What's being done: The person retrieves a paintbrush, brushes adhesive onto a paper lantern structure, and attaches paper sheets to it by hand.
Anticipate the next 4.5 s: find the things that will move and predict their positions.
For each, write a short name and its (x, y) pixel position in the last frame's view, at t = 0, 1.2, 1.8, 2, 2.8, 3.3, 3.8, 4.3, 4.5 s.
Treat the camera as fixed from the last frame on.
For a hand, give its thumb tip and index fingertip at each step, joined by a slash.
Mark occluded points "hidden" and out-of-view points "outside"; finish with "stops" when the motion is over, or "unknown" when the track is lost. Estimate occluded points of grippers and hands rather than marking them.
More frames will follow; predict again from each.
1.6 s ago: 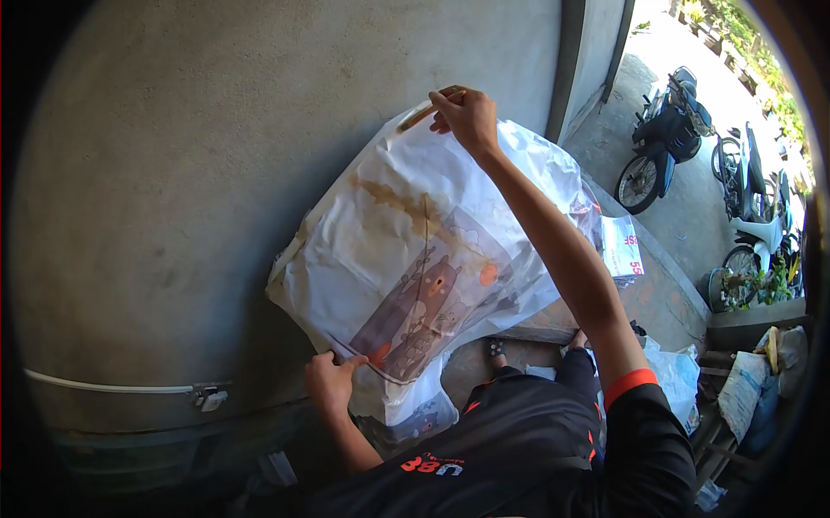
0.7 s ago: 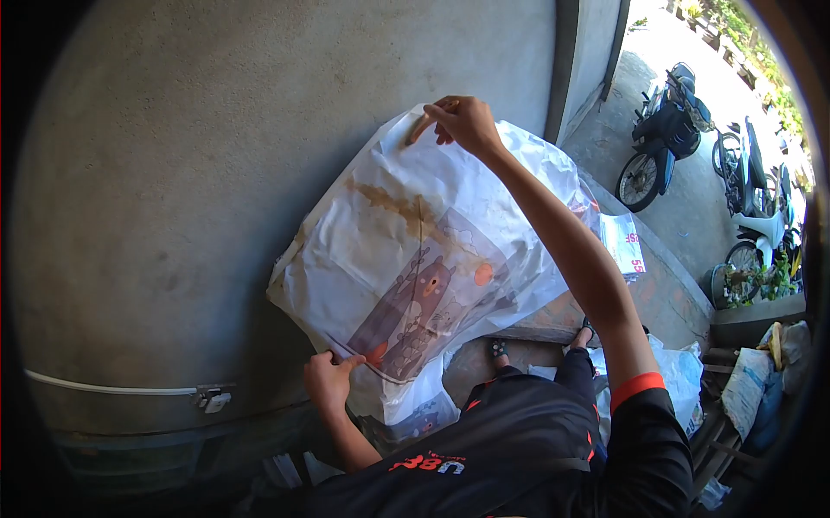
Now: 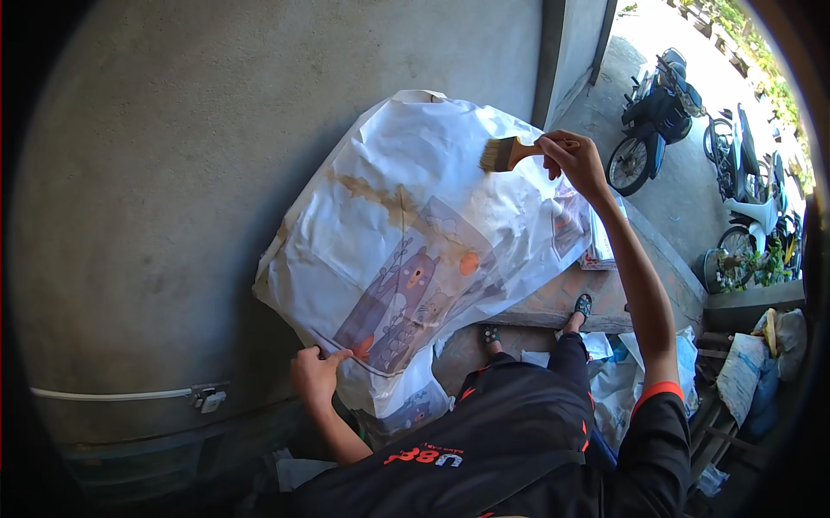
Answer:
wooden-handled paintbrush: (521, 152) (562, 208) (553, 158) (591, 197) (605, 194) (617, 230) (606, 227) (589, 220) (609, 189)
right hand: (543, 141)/(538, 142) (589, 203)/(580, 204) (583, 155)/(576, 160) (596, 186)/(596, 191) (614, 194)/(610, 195) (623, 228)/(620, 229) (609, 229)/(609, 224) (595, 221)/(593, 214) (610, 196)/(612, 191)

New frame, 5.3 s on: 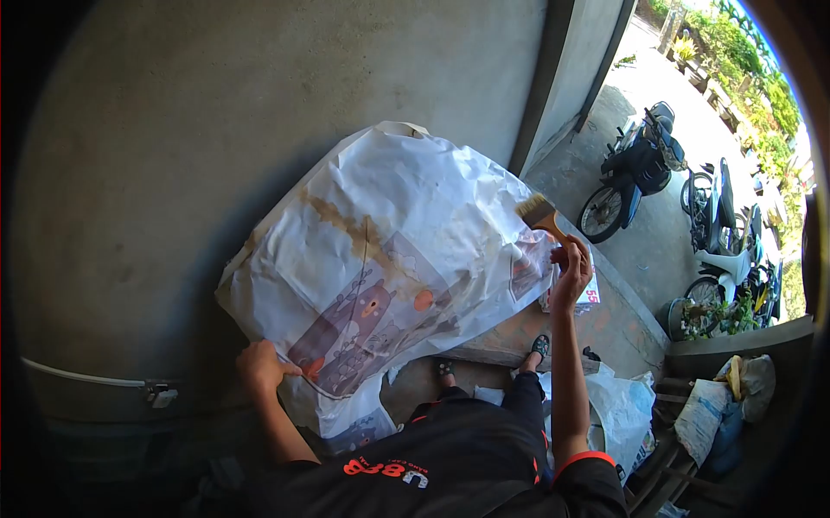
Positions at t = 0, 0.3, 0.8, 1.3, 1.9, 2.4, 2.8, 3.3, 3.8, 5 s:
wooden-handled paintbrush: (550, 225) (472, 202) (467, 245) (500, 266) (542, 254) (520, 293) (517, 297) (520, 298) (482, 275) (543, 314)
left hand: (298, 373)/(271, 360) (300, 374)/(274, 370) (298, 375)/(271, 371) (297, 374)/(275, 375) (296, 369)/(275, 368) (247, 437)/(348, 430) (280, 423)/(386, 453) (321, 411)/(413, 405) (435, 355)/(440, 388) (418, 399)/(404, 411)
right hand: (576, 246)/(568, 236) (505, 220)/(495, 208) (490, 266)/(488, 259) (511, 280)/(513, 268) (546, 277)/(534, 270) (522, 312)/(512, 305) (521, 316)/(511, 310) (524, 316)/(514, 312) (494, 294)/(495, 275) (543, 316)/(545, 317)

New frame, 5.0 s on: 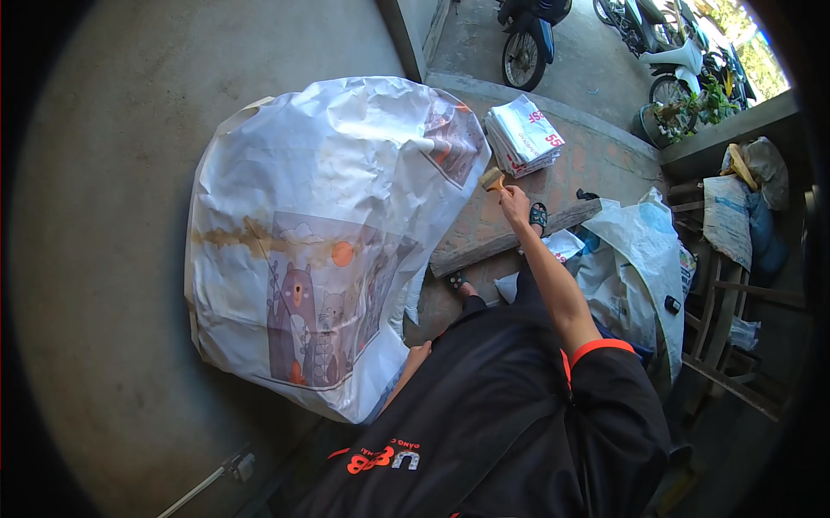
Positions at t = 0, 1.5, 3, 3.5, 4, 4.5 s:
wooden-handled paintbrush: (499, 186) (331, 156) (365, 301) (316, 404) (237, 411) (244, 403)
left hand: (427, 335)/(424, 353) (423, 336)/(433, 349) (446, 391)/(451, 408) (349, 409)/(314, 395) (235, 414)/(233, 404) (242, 409)/(241, 400)
right hand: (500, 189)/(504, 187) (364, 168)/(353, 148) (397, 303)/(379, 293) (344, 422)/(313, 428) (296, 439)/(266, 436) (329, 422)/(293, 400)

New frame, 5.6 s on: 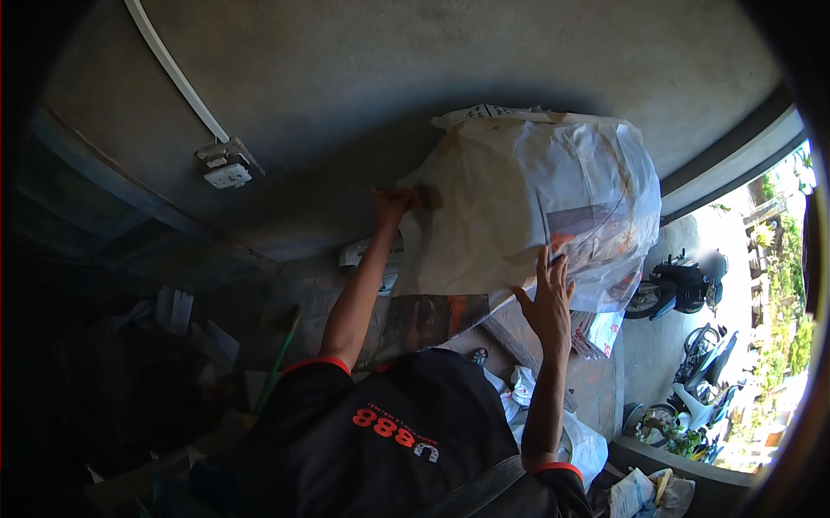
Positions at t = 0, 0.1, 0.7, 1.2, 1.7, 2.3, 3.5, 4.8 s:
wooden-handled paintbrush: (409, 197) (398, 198) (454, 127) (486, 120) (511, 140) (484, 115) (420, 177) (368, 191)
left hand: (410, 190)/(412, 190) (398, 193)/(400, 193) (453, 121)/(452, 120) (497, 117)/(492, 116) (517, 138)/(512, 136) (486, 109)/(485, 115) (414, 172)/(417, 172) (371, 186)/(365, 189)

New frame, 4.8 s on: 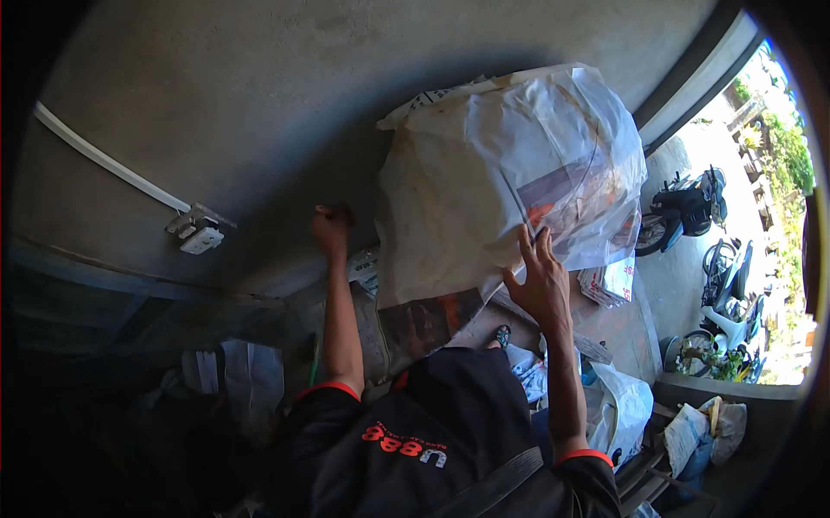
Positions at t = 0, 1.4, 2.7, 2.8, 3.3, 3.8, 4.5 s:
wooden-handled paintbrush: (336, 214) (342, 238) (370, 235) (362, 240) (378, 213) (432, 246) (369, 270)
left hand: (338, 208)/(333, 212) (349, 228)/(347, 236) (367, 230)/(364, 235) (365, 233)/(358, 237) (368, 207)/(369, 213) (423, 241)/(420, 239) (372, 268)/(368, 273)

